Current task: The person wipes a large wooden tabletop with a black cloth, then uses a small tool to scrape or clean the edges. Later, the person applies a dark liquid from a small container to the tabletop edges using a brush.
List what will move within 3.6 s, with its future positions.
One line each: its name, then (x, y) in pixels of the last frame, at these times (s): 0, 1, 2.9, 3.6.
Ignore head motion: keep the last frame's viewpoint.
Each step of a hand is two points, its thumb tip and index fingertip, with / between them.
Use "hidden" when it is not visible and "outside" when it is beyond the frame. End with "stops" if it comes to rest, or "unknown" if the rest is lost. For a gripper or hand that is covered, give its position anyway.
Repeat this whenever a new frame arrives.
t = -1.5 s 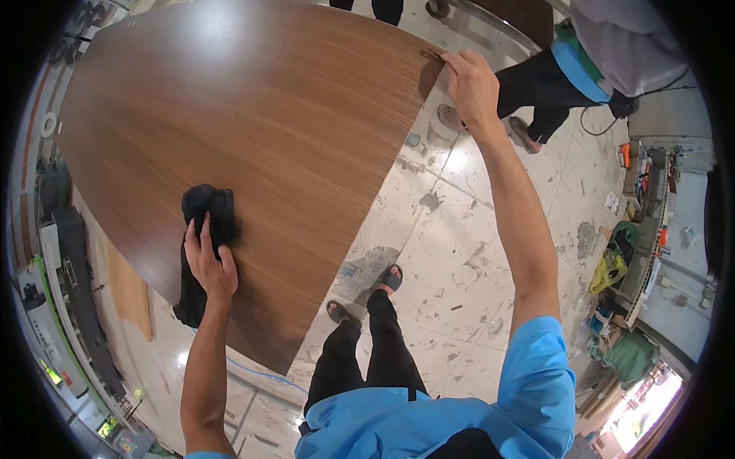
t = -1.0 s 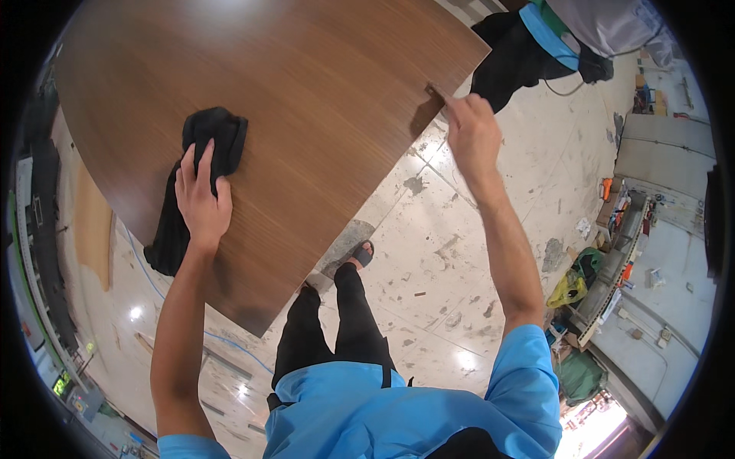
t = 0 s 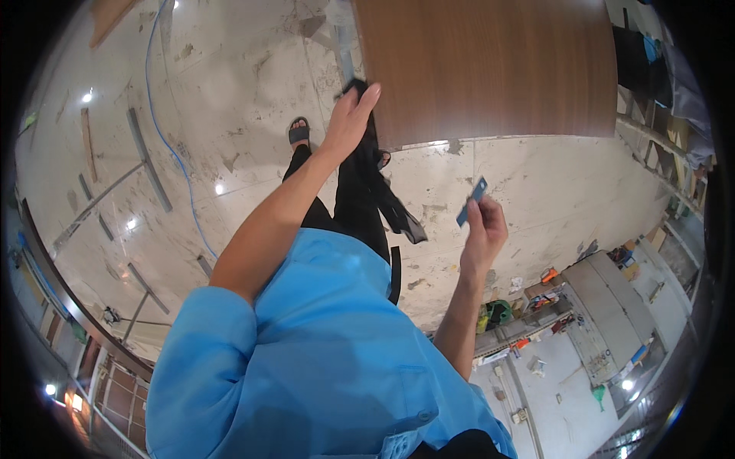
black cloth: (373, 166) (365, 126) (329, 145) (318, 137)
small metal scraper blade: (472, 201) (440, 135) hidden hidden
left hand: (379, 92)/(374, 102) (383, 141)/(372, 134) (310, 131)/(321, 143) (304, 124)/(319, 139)
right hand: (473, 203)/(476, 197) (445, 142)/(449, 136) (395, 32)/(376, 19) (406, 133)/(391, 119)

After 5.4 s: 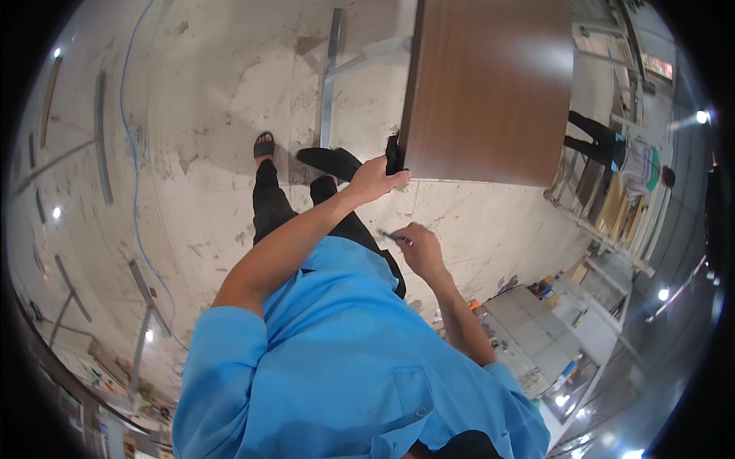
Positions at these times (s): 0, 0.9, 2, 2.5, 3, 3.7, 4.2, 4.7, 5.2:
black cloth: (350, 164) (358, 142) (438, 156) (493, 139) (541, 81) stops
small metal scraper blade: (393, 236) (388, 232) (433, 239) (414, 260) (417, 216) (419, 220) (411, 218) (450, 212) (542, 176)
left hand: (407, 178)/(391, 170) (411, 140)/(382, 144) (438, 167)/(452, 144) (523, 120)/(533, 111) (478, 156)/(498, 144) (537, 169)/(548, 157) (529, 170)/(546, 172) (514, 172)/(529, 173) (539, 137)/(546, 129)
right hand: (401, 237)/(398, 234) (390, 241)/(391, 234) (430, 246)/(432, 242) (415, 260)/(412, 257) (415, 218)/(415, 217) (418, 223)/(417, 220) (409, 221)/(409, 217) (448, 213)/(448, 210) (534, 182)/(540, 177)

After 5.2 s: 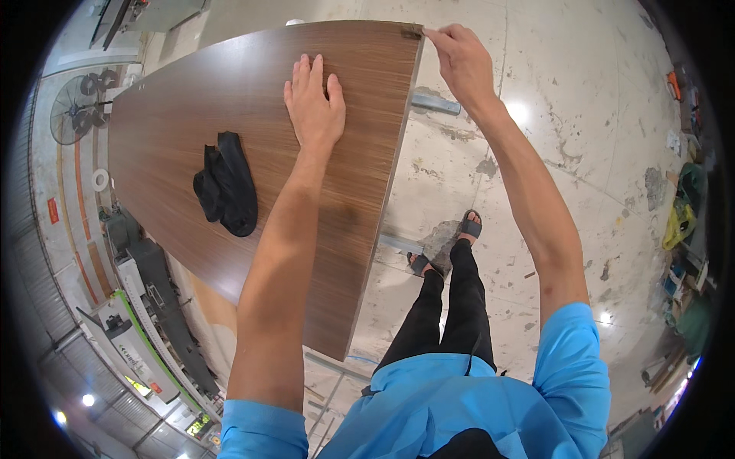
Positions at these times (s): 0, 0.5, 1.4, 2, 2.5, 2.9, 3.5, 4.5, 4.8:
small metal scraper blade: (421, 31) (445, 57) (429, 119) (425, 26) (422, 43) (413, 126) (404, 143) (411, 127) (383, 170)
right hand: (439, 49)/(424, 37) (449, 71)/(439, 66) (433, 127)/(426, 133) (441, 31)/(434, 26) (438, 54)/(426, 49) (427, 137)/(414, 131) (420, 160)/(409, 150) (428, 138)/(413, 129) (407, 177)/(393, 169)

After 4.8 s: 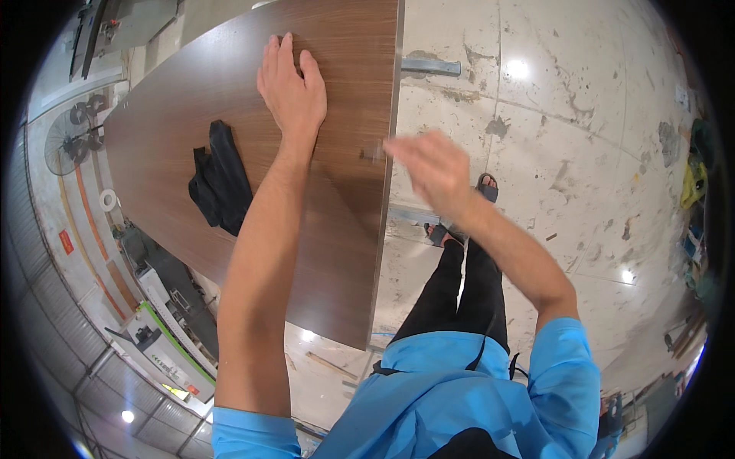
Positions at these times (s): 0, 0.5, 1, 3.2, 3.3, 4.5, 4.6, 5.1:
small metal scraper blade: (381, 147) (392, 117) (387, 167) (382, 234) (382, 246) (527, 272) (544, 260) (581, 189)
left hand: (307, 53)/(288, 34) (307, 50)/(288, 31) (309, 50)/(289, 33) (256, 179)/(239, 161) (255, 176)/(237, 159) outside (401, 9)/outside (423, 7)/outside
right hand: (410, 151)/(392, 144) (409, 120)/(395, 112) (410, 156)/(393, 151) (407, 242)/(387, 235) (406, 258)/(387, 250) (525, 275)/(527, 266) (542, 262)/(544, 254) (581, 189)/(579, 179)

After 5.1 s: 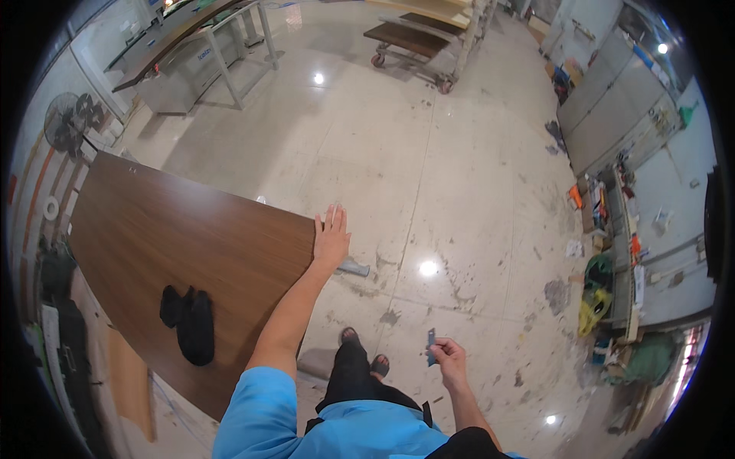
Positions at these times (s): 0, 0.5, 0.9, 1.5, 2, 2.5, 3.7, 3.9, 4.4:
small metal scraper blade: (432, 347) (413, 271) (365, 234) (346, 243) (397, 242) (387, 206) (259, 214) (247, 205) (233, 196)
left hand: (349, 233)/(343, 209) (345, 239)/(345, 229) (344, 280)/(341, 256) (313, 302)/(307, 282) (329, 231)/(315, 212) (267, 220)/(244, 216) (247, 246)/(227, 250) stops
right hand: (431, 346)/(431, 341) (413, 269)/(407, 266) (366, 235)/(366, 234) (351, 252)/(344, 248) (394, 234)/(392, 236) (384, 200)/(384, 203) (268, 207)/(261, 212) (262, 203)/(254, 207) (241, 195)/(237, 197)

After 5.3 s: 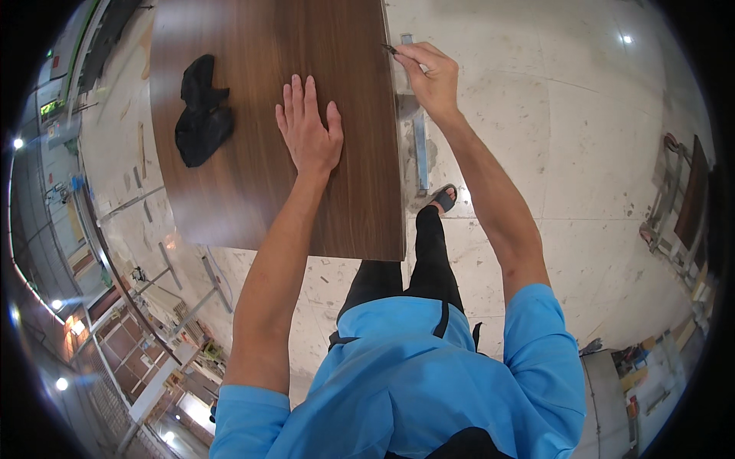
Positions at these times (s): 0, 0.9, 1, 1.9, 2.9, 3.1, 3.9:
small metal scraper blade: (395, 52) (403, 83) (402, 82) (402, 160) (526, 225) (540, 198) outside
right hand: (401, 57)/(396, 49) (405, 83)/(404, 74) (402, 87)/(401, 78) (414, 172)/(406, 165) (525, 228)/(527, 222) (538, 197)/(538, 191) outside

